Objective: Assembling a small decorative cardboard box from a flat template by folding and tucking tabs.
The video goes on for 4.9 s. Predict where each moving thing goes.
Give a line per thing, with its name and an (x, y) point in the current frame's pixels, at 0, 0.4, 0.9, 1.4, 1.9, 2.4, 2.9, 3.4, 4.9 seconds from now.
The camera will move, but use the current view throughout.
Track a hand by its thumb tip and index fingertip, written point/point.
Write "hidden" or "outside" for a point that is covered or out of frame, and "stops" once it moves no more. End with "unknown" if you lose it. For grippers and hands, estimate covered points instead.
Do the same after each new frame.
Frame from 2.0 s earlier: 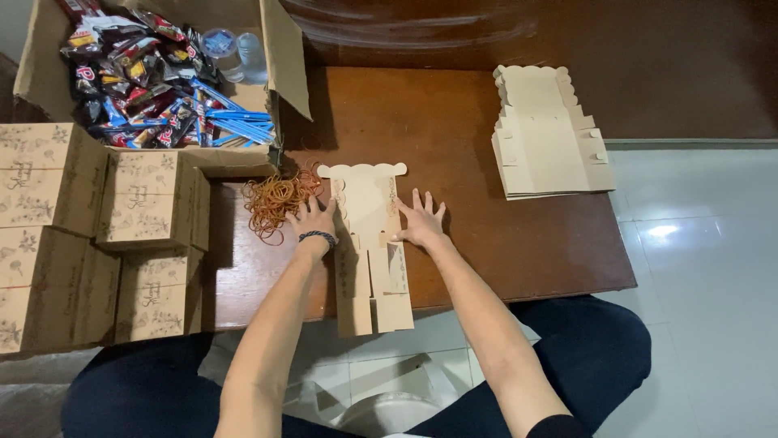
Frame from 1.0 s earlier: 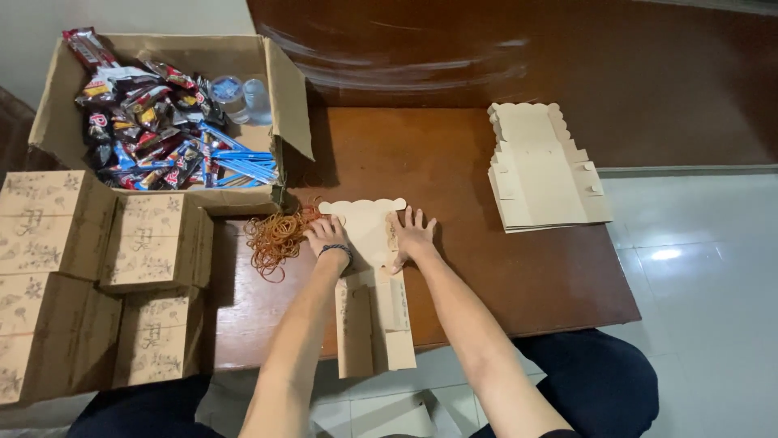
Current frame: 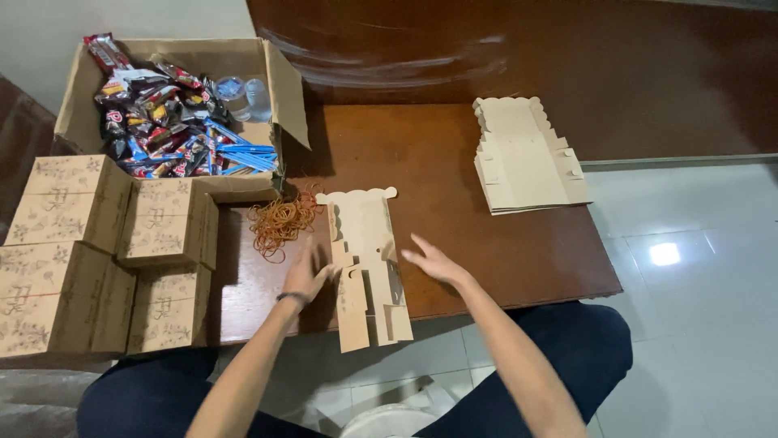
kraft cardboard box template: (367, 264) (367, 264) (366, 251) (367, 251) (368, 249) (367, 249) (366, 248) (366, 253) (370, 245)
left hand: (336, 265)/(310, 238) (328, 375)/(328, 310) (356, 324)/(354, 298) (370, 333)/(374, 316) (354, 350)/(373, 300) (349, 340)/(362, 290) (345, 331)/(349, 289) (344, 329)/(348, 299) (366, 319)/(352, 292)
right hand: (402, 253)/(412, 237) (421, 365)/(420, 299) (397, 326)/(399, 294) (390, 330)/(383, 308) (395, 330)/(380, 297) (394, 329)/(384, 291) (392, 329)/(389, 283) (402, 328)/(390, 291) (409, 293)/(397, 286)

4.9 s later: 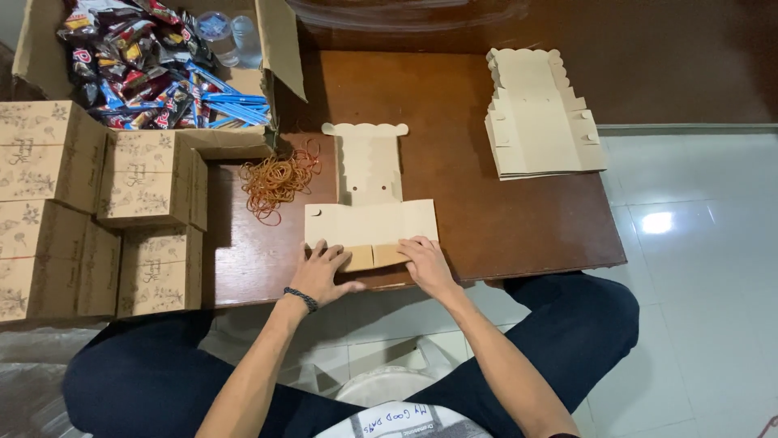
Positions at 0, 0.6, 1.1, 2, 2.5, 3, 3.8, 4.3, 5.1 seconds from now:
left hand: (364, 285)/(350, 257) (345, 254)/(342, 260) (345, 258)/(349, 251) (345, 268)/(350, 236) (344, 271)/(349, 236) (351, 264)/(349, 237) stops
right hand: (409, 259)/(396, 253) (401, 252)/(410, 238) (400, 251)/(399, 243) (351, 288)/(353, 247) (370, 268)/(390, 240) (375, 255)/(393, 231) (378, 196)/(398, 173) (318, 209)/(315, 189) (400, 169)/(429, 159)

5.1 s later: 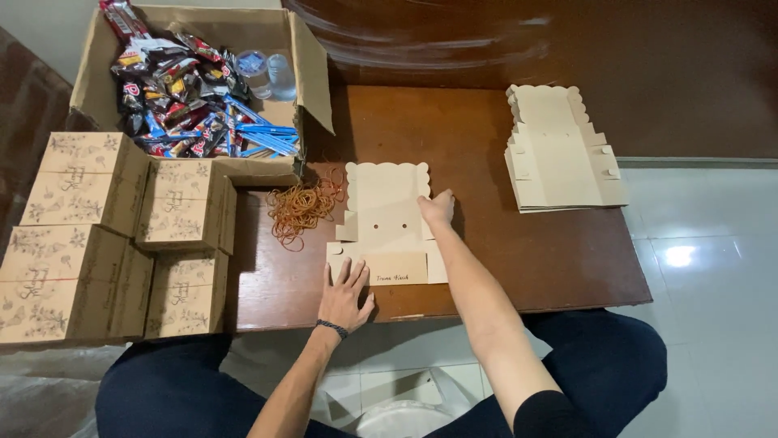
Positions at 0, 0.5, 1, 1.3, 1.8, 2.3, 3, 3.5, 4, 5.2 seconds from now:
kraft cardboard box template: (389, 231) (390, 229) (392, 257) (392, 260) (394, 274) stops
right hand: (421, 199)/(450, 191) (425, 208)/(424, 207) (433, 250)/(418, 238) (425, 245)/(417, 244) (421, 261)/(419, 254) (441, 269)/(421, 261) (453, 264)/(423, 255) (398, 265)/(418, 247) (372, 265)/(382, 245) (324, 270)/(330, 247)

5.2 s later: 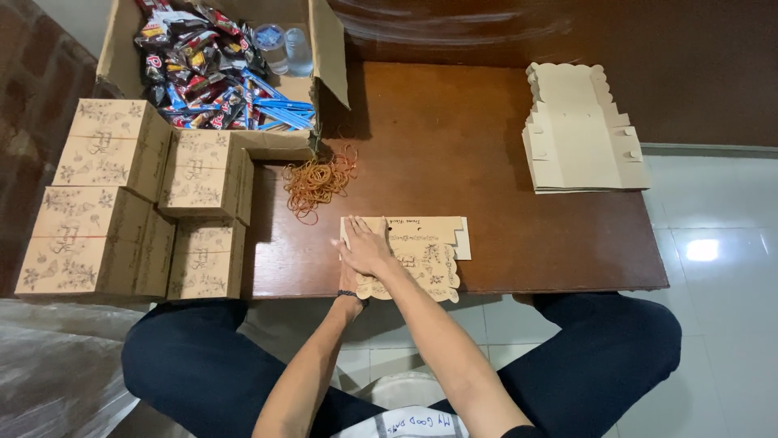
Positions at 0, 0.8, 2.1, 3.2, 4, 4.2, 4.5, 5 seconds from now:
kraft cardboard box template: (404, 254) (402, 256) (402, 257) (404, 239) stops
left hand: (376, 272)/(375, 246) (379, 260)/(383, 236) (386, 279)/(378, 259) stops
right hand: (337, 241)/(344, 220) (404, 238)/(409, 216) (417, 284)/(397, 268) (406, 245)/(400, 226) (398, 246)/(410, 223) (405, 238)/(422, 214) (405, 229)/(429, 209) (379, 229)/(400, 205)

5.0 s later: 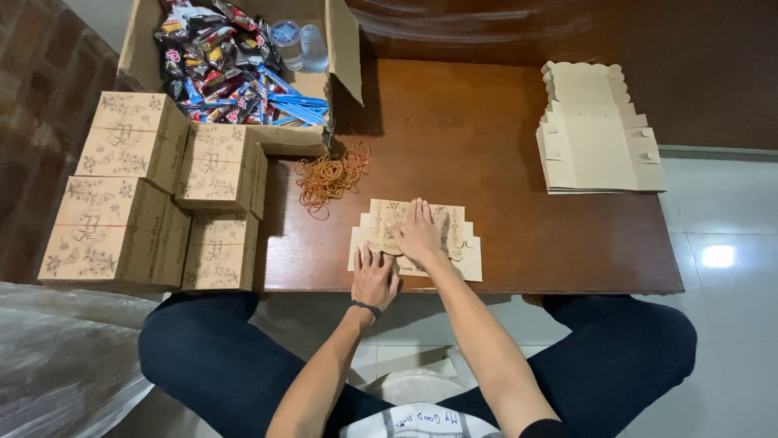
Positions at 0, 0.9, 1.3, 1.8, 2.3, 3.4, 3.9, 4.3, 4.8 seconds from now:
kraft cardboard box template: (415, 238) (416, 239) (415, 239) (414, 238) (414, 238) (418, 218) (413, 220) stops
left hand: (394, 272)/(392, 257) (393, 271)/(392, 258) (395, 274)/(392, 255) (395, 272)/(392, 254) (404, 238)/(392, 233) (407, 264)/(399, 231) (382, 272)/(384, 259) (398, 286)/(388, 271) (391, 268)/(379, 270)
right hand: (391, 226)/(412, 202) (360, 223)/(372, 200) (401, 226)/(409, 201) (449, 252)/(468, 229) (448, 290)/(458, 265) (460, 269)/(479, 248) (465, 266)/(486, 252) (457, 255)/(471, 248) (434, 267)/(457, 248)

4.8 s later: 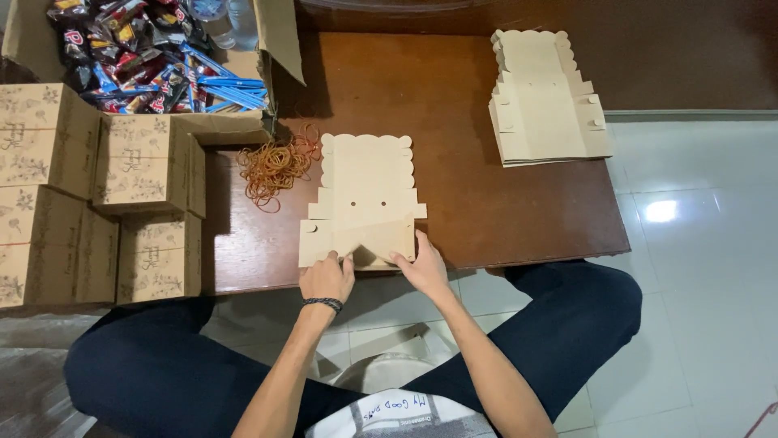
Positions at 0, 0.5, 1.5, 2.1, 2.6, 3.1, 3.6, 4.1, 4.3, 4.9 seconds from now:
left hand: (349, 257)/(338, 260) (324, 250)/(326, 271) (398, 262)/(394, 254) (406, 259)/(402, 257) (406, 256)/(404, 256) (406, 257)/(405, 250) (400, 260)/(406, 247) (402, 258)/(406, 247) (402, 260)/(408, 247) (399, 264)/(406, 247)
right hand: (391, 254)/(414, 231) (405, 252)/(417, 240) (415, 249)/(413, 260) (416, 250)/(414, 261) (416, 249)/(411, 256) (412, 247)/(408, 253) stops

